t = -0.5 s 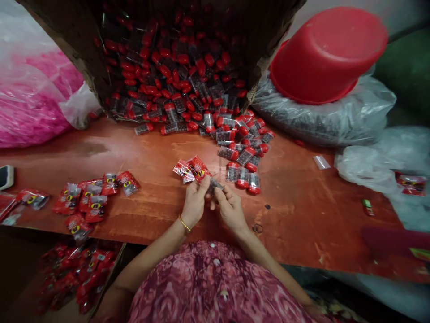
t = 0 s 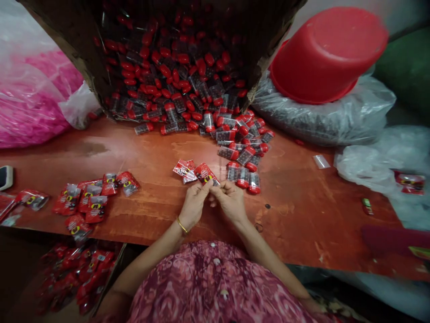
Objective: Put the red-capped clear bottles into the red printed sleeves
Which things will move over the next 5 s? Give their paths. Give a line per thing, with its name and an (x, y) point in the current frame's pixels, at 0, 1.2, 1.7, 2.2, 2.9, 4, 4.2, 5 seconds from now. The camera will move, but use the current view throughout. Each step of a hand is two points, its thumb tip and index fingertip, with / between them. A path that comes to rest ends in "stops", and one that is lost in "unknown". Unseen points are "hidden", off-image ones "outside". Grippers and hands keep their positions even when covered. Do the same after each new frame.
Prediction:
red printed sleeve: (206, 174) (94, 164) stops
red printed sleeve: (184, 170) (188, 165) (204, 178) (198, 172) (204, 179) (192, 177) (191, 174) (118, 182)
red-capped clear bottle: (233, 171) (233, 171) (233, 171) (230, 171) (225, 192) (205, 192) (203, 188) hidden
red-capped clear bottle: (243, 178) (243, 178) (243, 178) (243, 178) (243, 178) (243, 178) (243, 178) (232, 178)
left hand: (212, 180)/(212, 192) (196, 170)/(196, 167) (207, 177)/(205, 179) (197, 166)/(197, 172) (206, 173)/(206, 176) (209, 178)/(207, 176) (209, 174)/(208, 173) (149, 163)/(159, 162)
right hand: (208, 186)/(212, 193) (207, 178)/(204, 173) (212, 176)/(215, 192) (221, 173)/(228, 168) (232, 194)/(224, 196) (209, 186)/(205, 193) (210, 187)/(206, 187) (239, 179)/(231, 172)

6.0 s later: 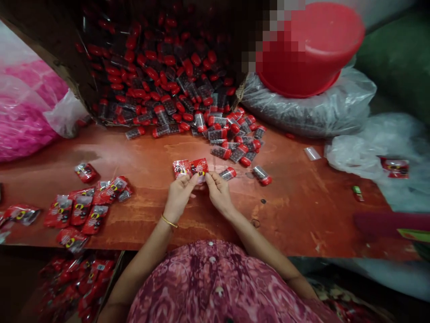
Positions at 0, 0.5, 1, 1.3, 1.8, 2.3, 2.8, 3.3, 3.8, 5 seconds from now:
red printed sleeve: (199, 169) (197, 176) (191, 175) (190, 177) (187, 179) (185, 179) (182, 178) (195, 170) (192, 170) (185, 178)
red-capped clear bottle: (228, 174) (228, 174) (226, 174) (227, 179) (224, 184) (212, 192) (208, 185) (206, 191) (206, 189) (205, 192)
left hand: (199, 175)/(199, 176) (206, 178)/(204, 178) (195, 172)/(195, 177) (195, 173)/(196, 178) (195, 174)/(197, 181) (198, 176)/(197, 177) (200, 177)/(200, 180) (212, 180)/(214, 183) (206, 181)/(209, 184) (208, 180)/(208, 183)
right hand: (205, 174)/(202, 182) (208, 177)/(209, 187) (223, 180)/(232, 172) (229, 185)/(225, 183) (229, 196)/(225, 182) (221, 198)/(208, 194) (213, 193)/(201, 188) (204, 195)/(202, 198) (205, 195)/(202, 194) (203, 198)/(200, 189)

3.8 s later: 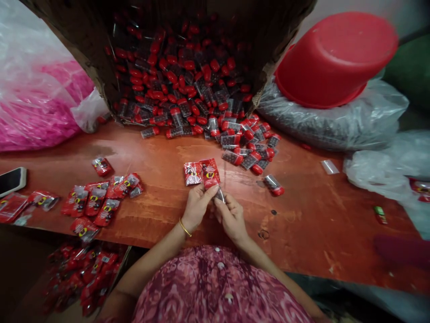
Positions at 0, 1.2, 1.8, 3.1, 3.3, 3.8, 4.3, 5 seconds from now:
red printed sleeve: (210, 173) (204, 180) (207, 175) hidden hidden hidden hidden hidden
red printed sleeve: (193, 173) (193, 173) (193, 173) (193, 173) (193, 173) (191, 170) (204, 172) (201, 178)
red-capped clear bottle: (232, 157) (232, 157) (232, 157) (230, 157) (220, 170) (227, 173) (227, 173) (231, 175)
left hand: (218, 185)/(220, 188) (221, 184)/(219, 187) (214, 184)/(221, 186) (107, 178)/(126, 173) (137, 168)/(146, 165) (192, 172)/(193, 167) (202, 177)/(204, 175) (201, 174)/(200, 179)
right hand: (216, 199)/(212, 198) (212, 202)/(210, 192) (213, 200)/(210, 198) (226, 165)/(229, 155) (227, 169)/(216, 165) (225, 186)/(221, 181) (208, 177)/(207, 188) (223, 179)/(228, 173)

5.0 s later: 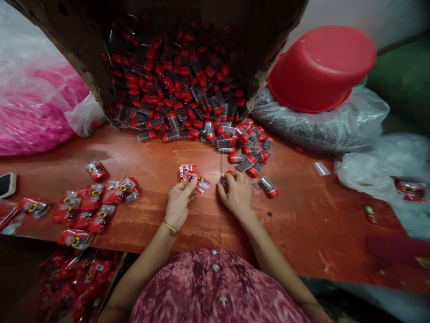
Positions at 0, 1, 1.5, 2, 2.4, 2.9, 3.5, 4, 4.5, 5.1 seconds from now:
red printed sleeve: (198, 182) (206, 188) (199, 177) (198, 175) (194, 183) (191, 178) (198, 180) (150, 187) (98, 194) (98, 194)
red printed sleeve: (187, 171) (187, 171) (187, 171) (187, 171) (187, 171) (187, 171) (187, 171) (187, 171) (189, 173) (205, 173)
red-capped clear bottle: (268, 187) (268, 187) (268, 187) (268, 187) (268, 187) (268, 187) (268, 187) (269, 184) (257, 185) (257, 185)
red-capped clear bottle: (227, 179) (221, 198) (213, 192) (212, 191) (205, 190) (207, 187) hidden hidden hidden hidden
left hand: (198, 178)/(197, 183) (208, 184)/(206, 187) (207, 185)/(202, 179) (212, 184)/(212, 184) (204, 183)/(206, 188) (208, 184)/(212, 181) (211, 187)/(214, 191) (95, 183)/(115, 174) (191, 177)/(189, 171) (200, 178)/(197, 169)
right hand: (220, 182)/(224, 176) (220, 202)/(221, 195) (210, 195)/(211, 196) (208, 192)/(207, 192) (210, 194)/(214, 195) (209, 190)/(209, 193) (208, 190)/(210, 196) (262, 181)/(267, 181) (224, 194)/(226, 198) (207, 178)/(204, 183)

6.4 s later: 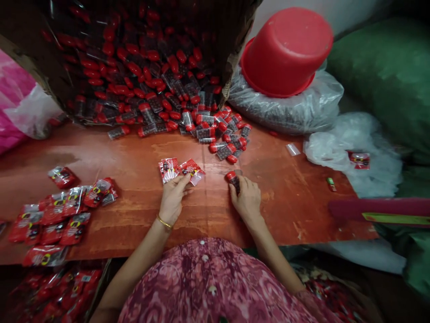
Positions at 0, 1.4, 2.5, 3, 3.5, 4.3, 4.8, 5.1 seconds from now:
red printed sleeve: (192, 171) (189, 173) (181, 177) (166, 181) (76, 194) stops
red printed sleeve: (169, 170) (169, 170) (169, 170) (169, 170) (169, 170) (171, 162) (170, 164) (176, 157)
red-capped clear bottle: (233, 180) (205, 187) (189, 187) hidden hidden hidden hidden hidden
red-capped clear bottle: hidden hidden hidden hidden (215, 160) (206, 160) stops
left hand: (193, 174)/(192, 179) (198, 181)/(193, 175) (196, 181)/(197, 184) (175, 182)/(177, 183) (165, 170)/(157, 162) (171, 165)/(172, 162) (170, 168)/(168, 167) (167, 168)/(163, 160)
right hand: (232, 184)/(236, 175) (203, 190)/(201, 186) (193, 188)/(197, 189) (174, 194)/(185, 188) (211, 164)/(215, 156) (176, 164)/(181, 164) (180, 163)/(180, 168) (186, 157)/(185, 166)

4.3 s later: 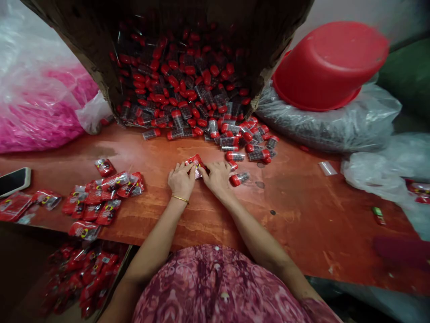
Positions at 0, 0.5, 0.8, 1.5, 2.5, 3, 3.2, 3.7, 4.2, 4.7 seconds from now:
red printed sleeve: (195, 164) (194, 166) (201, 160) (205, 177) (206, 181) (205, 181) (205, 176) (207, 172) (206, 175) (205, 177)
red-capped clear bottle: (230, 166) (230, 166) (230, 166) (230, 166) (233, 199) (223, 198) (221, 195) (218, 189) (220, 192) (216, 198)
left hand: (194, 167)/(195, 164) (192, 169)/(190, 169) (190, 170)/(187, 162) (207, 177)/(205, 178) (204, 174)/(204, 181) (207, 180)/(210, 182) (215, 186)/(210, 180) (211, 183)/(217, 190) (218, 186)/(218, 187) (221, 187)/(220, 195)
right hand: (199, 166)/(203, 168) (203, 166)/(202, 171) (210, 162)/(208, 169) (217, 174)/(213, 178) (241, 198)/(232, 197) (230, 194)/(222, 197) (229, 194)/(221, 194) (225, 190)/(219, 186) (226, 194)/(220, 189) (222, 191)/(216, 190)

